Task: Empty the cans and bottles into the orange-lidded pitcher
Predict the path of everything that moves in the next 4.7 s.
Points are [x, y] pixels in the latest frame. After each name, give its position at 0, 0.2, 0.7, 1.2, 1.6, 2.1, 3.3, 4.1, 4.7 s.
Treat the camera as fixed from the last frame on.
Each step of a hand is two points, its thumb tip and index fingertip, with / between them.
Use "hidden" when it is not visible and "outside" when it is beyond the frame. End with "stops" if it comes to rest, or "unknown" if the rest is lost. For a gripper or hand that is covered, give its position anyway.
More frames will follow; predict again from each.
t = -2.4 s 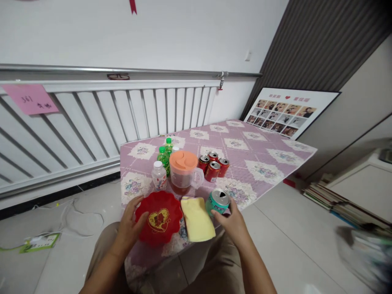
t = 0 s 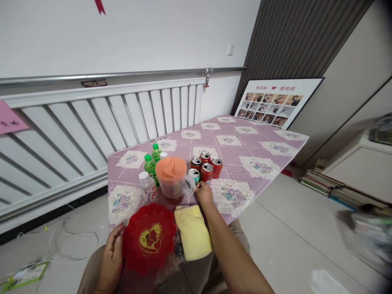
small clear bottle with white label: [148, 188] [148, 188] [148, 188] [148, 188] [147, 185] [143, 183] [140, 223] stops
white bottle cap: [144, 176] [144, 176] [144, 176] [144, 176] [144, 174] [136, 172] [126, 221] [129, 217] [129, 216]

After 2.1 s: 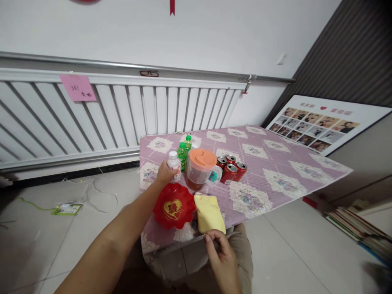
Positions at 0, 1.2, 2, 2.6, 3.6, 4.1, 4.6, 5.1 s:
small clear bottle with white label: [174, 166] [171, 194] stops
white bottle cap: [173, 154] [170, 185] [170, 183] [171, 182] [189, 198] [173, 209] [152, 205] [152, 186]
left hand: [176, 169]/[170, 163] [173, 204]/[169, 188] [172, 204]/[169, 188] [172, 204]/[169, 187] [171, 206]/[163, 184] [174, 221]/[171, 207] [153, 210]/[154, 197] [150, 189]/[156, 179]
right hand: [206, 235]/[206, 238] [171, 189]/[179, 178] [168, 187]/[175, 175] [170, 185]/[180, 173] [189, 199]/[195, 194] [174, 210]/[177, 212] [158, 215]/[162, 212] [152, 235]/[154, 227]

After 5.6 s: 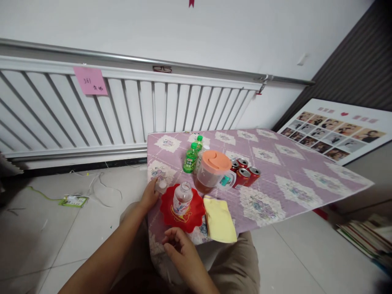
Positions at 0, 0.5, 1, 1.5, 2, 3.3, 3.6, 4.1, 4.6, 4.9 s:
left hand: [156, 192]/[158, 177] [150, 199]/[150, 188] [155, 209]/[156, 202] [156, 211]/[158, 203] [157, 211]/[160, 204] stops
right hand: [164, 245]/[164, 236] [213, 223]/[211, 223] [212, 231]/[209, 220] [214, 211]/[212, 213] [212, 212]/[209, 208] [214, 216]/[216, 206] [214, 233]/[210, 216] [208, 227]/[209, 211] stops

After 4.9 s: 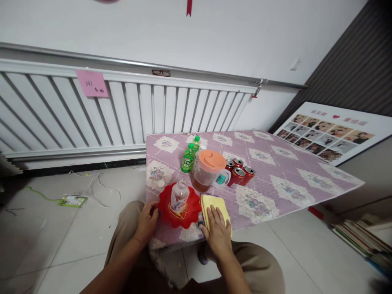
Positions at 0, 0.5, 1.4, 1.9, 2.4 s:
orange-lidded pitcher: [208, 170] [208, 170] [208, 170] [221, 168] [221, 185]
left hand: [156, 209]/[159, 203] [160, 207]/[158, 199] [182, 202]/[178, 183] stops
right hand: [205, 223]/[206, 209] [208, 219]/[209, 207] [223, 166]/[223, 176] [242, 159]/[245, 173] [231, 166]/[242, 181]

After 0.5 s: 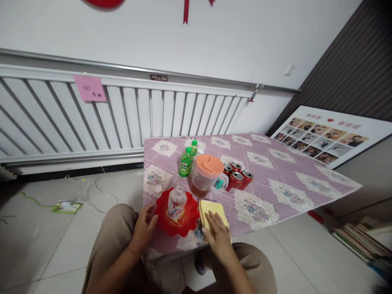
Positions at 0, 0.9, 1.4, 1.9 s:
small clear bottle with white label: [176, 203] [178, 199] [178, 196] [179, 195]
orange-lidded pitcher: [205, 175] [205, 174] [218, 173] [218, 190]
left hand: [156, 214]/[154, 206] [178, 209]/[174, 188] stops
right hand: [206, 225]/[207, 213] [220, 171]/[220, 181] [238, 164]/[241, 178] [227, 172]/[239, 187]

